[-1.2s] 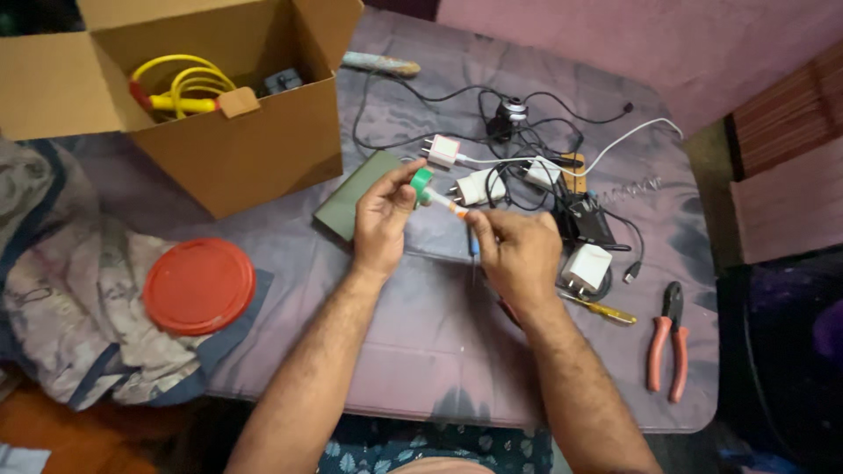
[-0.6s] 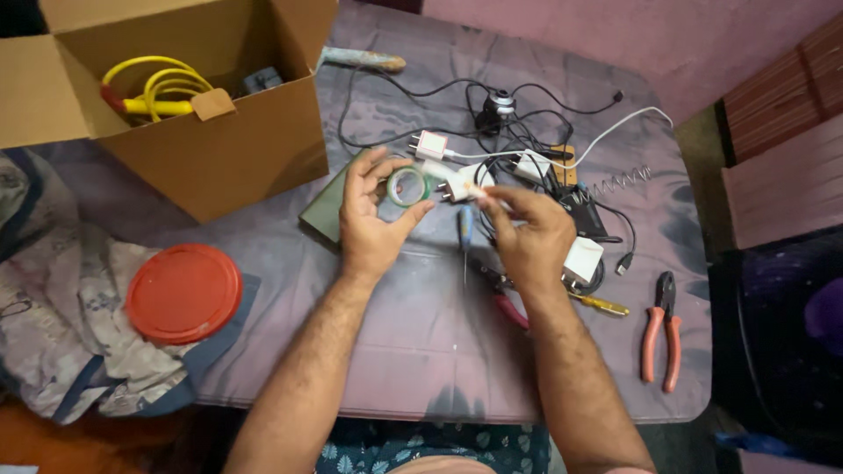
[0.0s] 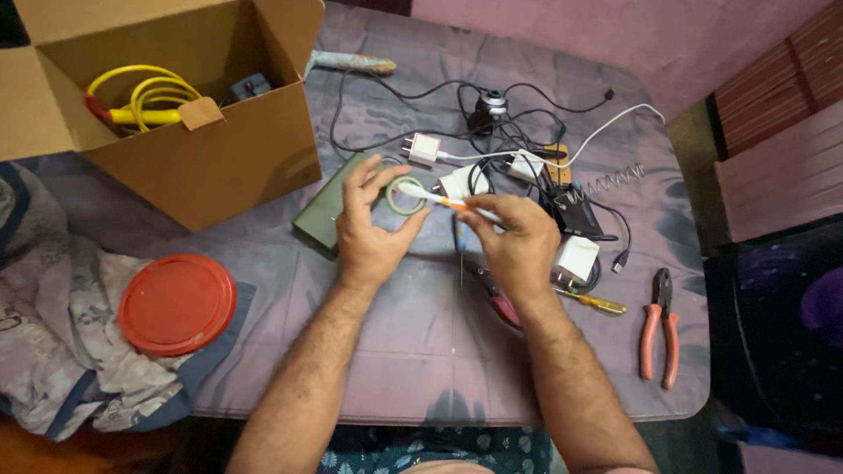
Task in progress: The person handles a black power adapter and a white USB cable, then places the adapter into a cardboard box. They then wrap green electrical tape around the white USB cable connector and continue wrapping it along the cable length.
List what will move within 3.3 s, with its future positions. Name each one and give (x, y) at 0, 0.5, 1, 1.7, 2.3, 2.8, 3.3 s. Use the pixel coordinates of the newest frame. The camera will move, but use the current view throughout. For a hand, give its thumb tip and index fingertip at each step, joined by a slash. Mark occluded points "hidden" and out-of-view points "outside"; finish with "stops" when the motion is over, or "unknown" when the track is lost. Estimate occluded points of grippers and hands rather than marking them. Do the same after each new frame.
green electrical tape roll: (406, 195) (402, 194) (339, 145) hidden hidden hidden hidden
white and orange toothbrush: (454, 204) (450, 211) (478, 183) (524, 163) (659, 172) (615, 173) (607, 183)
metal coil soldering iron stand: (599, 183) (599, 183) (599, 183) (599, 183) (599, 183) (623, 182) (544, 173)
left hand: (426, 209)/(377, 157) (424, 212)/(383, 163) (371, 165)/(324, 116) (432, 198)/(421, 166) (463, 212)/(459, 182) (472, 214)/(472, 195) (502, 226)/(485, 173)
right hand: (460, 213)/(474, 198) (457, 219)/(469, 204) (481, 192)/(493, 182) (531, 185)/(535, 170) (625, 176)/(663, 172) (597, 179)/(613, 179) (575, 172)/(577, 169)

